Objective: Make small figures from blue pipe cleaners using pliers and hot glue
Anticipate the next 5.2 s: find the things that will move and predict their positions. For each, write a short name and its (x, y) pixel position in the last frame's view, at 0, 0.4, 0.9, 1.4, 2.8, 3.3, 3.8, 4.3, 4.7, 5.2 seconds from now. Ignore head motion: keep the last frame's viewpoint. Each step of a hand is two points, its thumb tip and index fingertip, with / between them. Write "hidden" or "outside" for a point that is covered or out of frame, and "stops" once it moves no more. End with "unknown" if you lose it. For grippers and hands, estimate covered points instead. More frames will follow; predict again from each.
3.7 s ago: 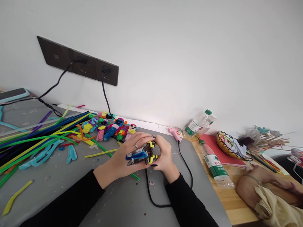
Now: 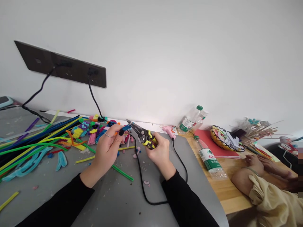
yellow and black pliers: (144, 136) (146, 132) (142, 136) (143, 135) (142, 137) (145, 135) (156, 130) (149, 136) (149, 139) (149, 139)
short folded blue pipe cleaner: (126, 127) (125, 125) (124, 126) (124, 126) (123, 127) (124, 125) (125, 126) (128, 129) (122, 125) (124, 133)
short folded blue pipe cleaner: (118, 154) (118, 154) (118, 154) (118, 154) (118, 154) (118, 154) (118, 154) (118, 154) (122, 156) (127, 159)
left hand: (124, 131)/(126, 128) (124, 127)/(124, 128) (124, 128)/(124, 128) (125, 128)/(124, 128) (124, 129)/(122, 126) (124, 127)/(124, 127) (126, 128)/(126, 131) (127, 130)/(126, 134) (120, 128)/(120, 131) (121, 133)/(120, 139)
right hand: (146, 145)/(153, 145) (147, 145)/(149, 137) (144, 147)/(146, 140) (146, 145)/(150, 143) (145, 148)/(146, 139) (147, 145)/(151, 143) (159, 140)/(161, 134) (150, 143)/(153, 133) (119, 159)/(111, 159) (127, 159)/(122, 160)

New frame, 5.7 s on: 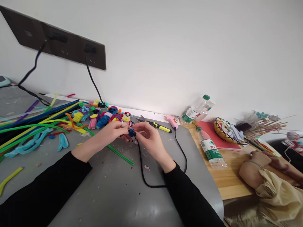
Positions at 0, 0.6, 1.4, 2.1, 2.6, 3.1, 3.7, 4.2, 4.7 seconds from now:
pink hot glue gun: (172, 121) (172, 121) (174, 120) (179, 110) (165, 107) (158, 117) (153, 124) (157, 122) (162, 118)
short folded blue pipe cleaner: (130, 131) (126, 130) (124, 132) (122, 131) (118, 131) (121, 129) (104, 156) stops
short folded blue pipe cleaner: (133, 134) (131, 137) (128, 150) stops
green pipe cleaner: (114, 151) (114, 151) (114, 151) (114, 151) (114, 151) (114, 151) (114, 151) (116, 149) (127, 122)
yellow pipe cleaner: (115, 133) (115, 133) (115, 133) (115, 133) (115, 133) (115, 133) (115, 133) (115, 133) (129, 130)
left hand: (133, 129)/(125, 135) (130, 131)/(124, 128) (125, 135)/(121, 131) (122, 135)/(118, 131) (113, 131)/(119, 130) (117, 131)/(117, 131) (106, 156)/(110, 151) (110, 146)/(112, 150) (124, 120)/(128, 123)
right hand: (135, 131)/(133, 128) (131, 136)/(131, 133) (173, 119)/(174, 119) (183, 118)/(181, 117) (163, 117)/(161, 119) (151, 127)/(157, 126) (151, 131)/(161, 134) (154, 129)/(164, 132) (158, 125)/(167, 131)

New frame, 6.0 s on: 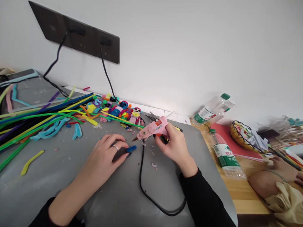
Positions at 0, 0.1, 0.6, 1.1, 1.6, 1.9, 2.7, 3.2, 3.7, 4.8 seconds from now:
pink hot glue gun: (154, 129) (153, 129) (149, 132) (147, 133) (147, 134) (147, 133) (147, 133) (148, 133) (149, 133) (153, 131)
right hand: (159, 135)/(163, 136) (159, 136)/(161, 137) (157, 138)/(160, 141) (156, 139)/(158, 141) (156, 139)/(158, 141) (156, 139)/(157, 141) (157, 138)/(158, 141) (158, 138)/(158, 141) (160, 138)/(162, 142) (164, 137)/(164, 139)

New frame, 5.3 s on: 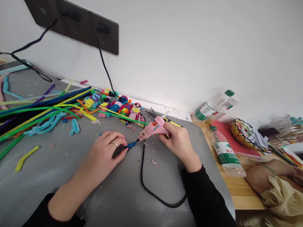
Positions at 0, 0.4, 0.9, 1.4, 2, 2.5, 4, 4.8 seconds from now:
pink hot glue gun: (154, 127) (172, 117) (187, 115) (186, 117) (186, 119) (186, 122) stops
short folded blue pipe cleaner: hidden hidden (115, 142) (114, 144) (133, 142) (133, 143) (129, 146) (129, 143)
left hand: (125, 145)/(125, 147) (124, 144)/(126, 146) (110, 138)/(113, 133) (108, 144)/(109, 145) (127, 143)/(126, 143) (129, 143)/(126, 145) (126, 146)/(124, 151) (124, 143)/(127, 141)
right hand: (166, 134)/(165, 136) (174, 126)/(182, 130) (183, 120)/(187, 120) (187, 123)/(185, 124) (180, 120)/(174, 116) (139, 139)/(135, 142) (133, 148)/(132, 151) (133, 146)/(130, 141)

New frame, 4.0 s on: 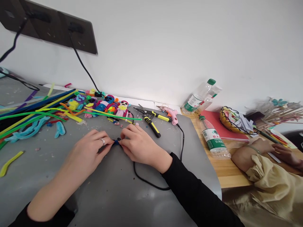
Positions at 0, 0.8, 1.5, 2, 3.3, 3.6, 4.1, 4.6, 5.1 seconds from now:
short folded blue pipe cleaner: (116, 142) (117, 139) (119, 136) stops
long blue pipe cleaner: hidden hidden hidden (37, 101) (128, 107) (128, 106) (131, 106) (139, 101) (146, 100)
left hand: (112, 142)/(112, 148) (111, 139)/(115, 139) (97, 127)/(99, 123) (24, 104)/(25, 106) (122, 104)/(127, 108) (123, 105)/(127, 108) (129, 108)/(131, 108) (129, 111)/(132, 112) (127, 110)/(118, 123)
right hand: (120, 144)/(120, 147) (121, 142)/(118, 137) (124, 136)/(120, 131) (131, 131)/(121, 128) (132, 110)/(128, 108) (133, 108)/(128, 107) (137, 106)/(133, 108) (147, 100)/(146, 102) (157, 97)/(158, 100)

